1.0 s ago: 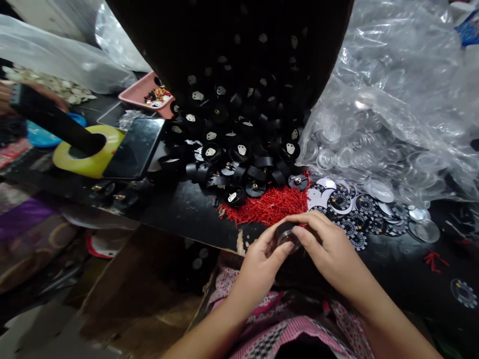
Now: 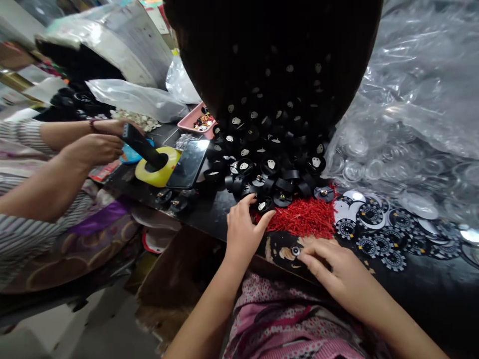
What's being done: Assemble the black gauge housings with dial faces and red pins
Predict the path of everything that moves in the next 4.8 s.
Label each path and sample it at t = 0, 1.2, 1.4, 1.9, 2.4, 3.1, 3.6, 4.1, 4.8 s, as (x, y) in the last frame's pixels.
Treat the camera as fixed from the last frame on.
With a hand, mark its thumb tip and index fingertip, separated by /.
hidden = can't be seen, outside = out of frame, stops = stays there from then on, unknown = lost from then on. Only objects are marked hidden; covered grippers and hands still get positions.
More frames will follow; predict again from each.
black gauge housing: (263, 205) (302, 240) (317, 244) (314, 251) (304, 251) (301, 234) (311, 237) (310, 242) (311, 237)
black printed dial face: hidden (334, 240) (320, 244) (316, 255) (305, 253) (301, 235) (312, 236) (313, 246) (315, 240)
left hand: (270, 209)/(256, 194) (293, 233)/(301, 225) (308, 242)/(313, 232) (319, 259)/(319, 240) (308, 256)/(307, 242) (299, 233)/(303, 224) (312, 240)/(312, 227) (313, 249)/(311, 238) (313, 243)/(314, 228)
right hand: (300, 255)/(300, 268) (336, 239)/(327, 227) (330, 237)/(326, 234) (325, 250)/(327, 246) (338, 235)/(333, 234) (319, 240)/(322, 243) (320, 245)/(319, 251) (322, 250)/(325, 263) (321, 242)/(318, 247)

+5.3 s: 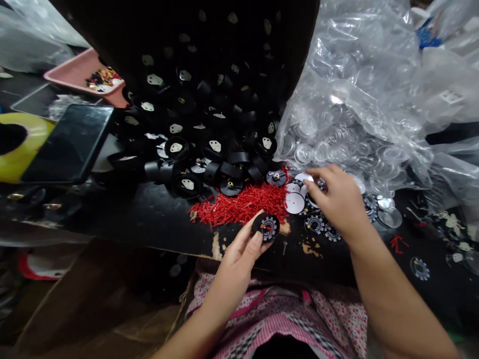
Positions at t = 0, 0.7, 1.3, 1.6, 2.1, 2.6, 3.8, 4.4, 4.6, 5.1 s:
black gauge housing: (266, 226) (270, 238) (272, 246) (275, 250) hidden hidden hidden hidden hidden hidden
black printed dial face: (267, 227) (271, 242) hidden hidden hidden hidden hidden hidden hidden hidden
clear round gauge cover: (311, 179) (272, 242) (274, 249) (276, 253) hidden hidden hidden hidden hidden hidden
black gauge housing: (187, 185) (187, 185) (187, 185) (187, 185) (187, 185) (186, 194) (264, 228) (274, 253) (270, 255) (246, 239)
black printed dial face: hidden hidden hidden hidden hidden (296, 203) (268, 229) (277, 258) (268, 252) (248, 239)
left hand: (259, 233)/(263, 214) (273, 239)/(272, 217) (282, 252)/(282, 228) (290, 250)/(291, 229) (154, 263)/(149, 241) (185, 196)/(179, 182) (256, 227)/(260, 211) (274, 258)/(281, 238) (268, 262)/(274, 242) (246, 238)/(247, 232)
right hand: (304, 184)/(302, 179) (273, 223)/(266, 223) (279, 218)/(282, 239) (271, 227)/(286, 243) (258, 238)/(261, 251) (292, 211)/(291, 196) (277, 222)/(276, 222) (288, 254)/(280, 241) (289, 250)/(281, 242) (276, 224)/(281, 229)

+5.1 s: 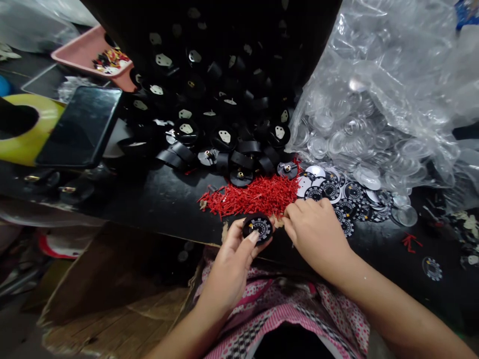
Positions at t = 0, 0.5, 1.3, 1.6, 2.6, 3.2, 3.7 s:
black gauge housing: (257, 229) (255, 227) (251, 228) (269, 221) (271, 222) (275, 218) (272, 215)
black printed dial face: (259, 229) (256, 225) (253, 228) (271, 220) (274, 222) (277, 221) (273, 215)
red pointer pin: hidden hidden (280, 225) (273, 228) (275, 224) (277, 221) (273, 216)
left hand: (257, 228)/(258, 223) (256, 225)/(258, 216) (248, 227)/(253, 212) (269, 224)/(269, 208) (276, 232)/(275, 208) (275, 222)/(272, 203) (263, 211)/(271, 202)
right hand: (286, 216)/(290, 222) (286, 215)/(289, 220) (282, 229)/(285, 234) (280, 230)/(278, 236) (284, 227)/(280, 229) (301, 194)/(299, 196) (315, 173)/(309, 160)

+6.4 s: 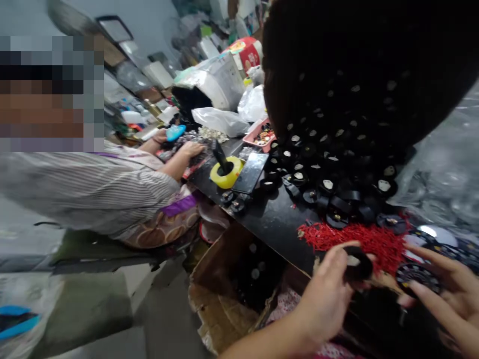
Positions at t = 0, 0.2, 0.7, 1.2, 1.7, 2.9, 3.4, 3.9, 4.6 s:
black gauge housing: (356, 264) (352, 254) (375, 266) (363, 266) (374, 269) (349, 242) (358, 257) (370, 276) (388, 271)
black printed dial face: (418, 279) (398, 270) (382, 270) (402, 276) (383, 274) (351, 241) (360, 255) (372, 273) (391, 273)
left hand: (340, 248)/(354, 243) (345, 250)/(355, 245) (369, 267)/(369, 249) (367, 262)/(371, 264) (375, 271)/(378, 255) (353, 244)/(350, 232) unknown
right hand: (396, 274)/(394, 246) (404, 264)/(399, 259) (390, 263)/(392, 264) (411, 267)/(417, 269) (395, 271)/(392, 271) (420, 277)/(419, 281) unknown

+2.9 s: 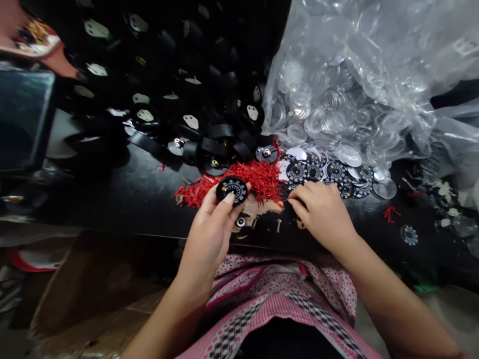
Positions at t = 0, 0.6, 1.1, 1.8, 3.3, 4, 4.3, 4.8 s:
black gauge housing: (232, 191) (236, 205) (240, 223) (262, 207) (278, 203) (260, 196) (274, 212) (215, 252)
black printed dial face: (234, 190) (237, 203) (242, 219) (265, 207) (279, 205) (261, 195) (275, 215) hidden
red pointer pin: hidden hidden hidden (268, 214) (280, 206) (260, 195) hidden hidden
clear round gauge cover: hidden hidden hidden hidden hidden (289, 193) (276, 215) (217, 258)

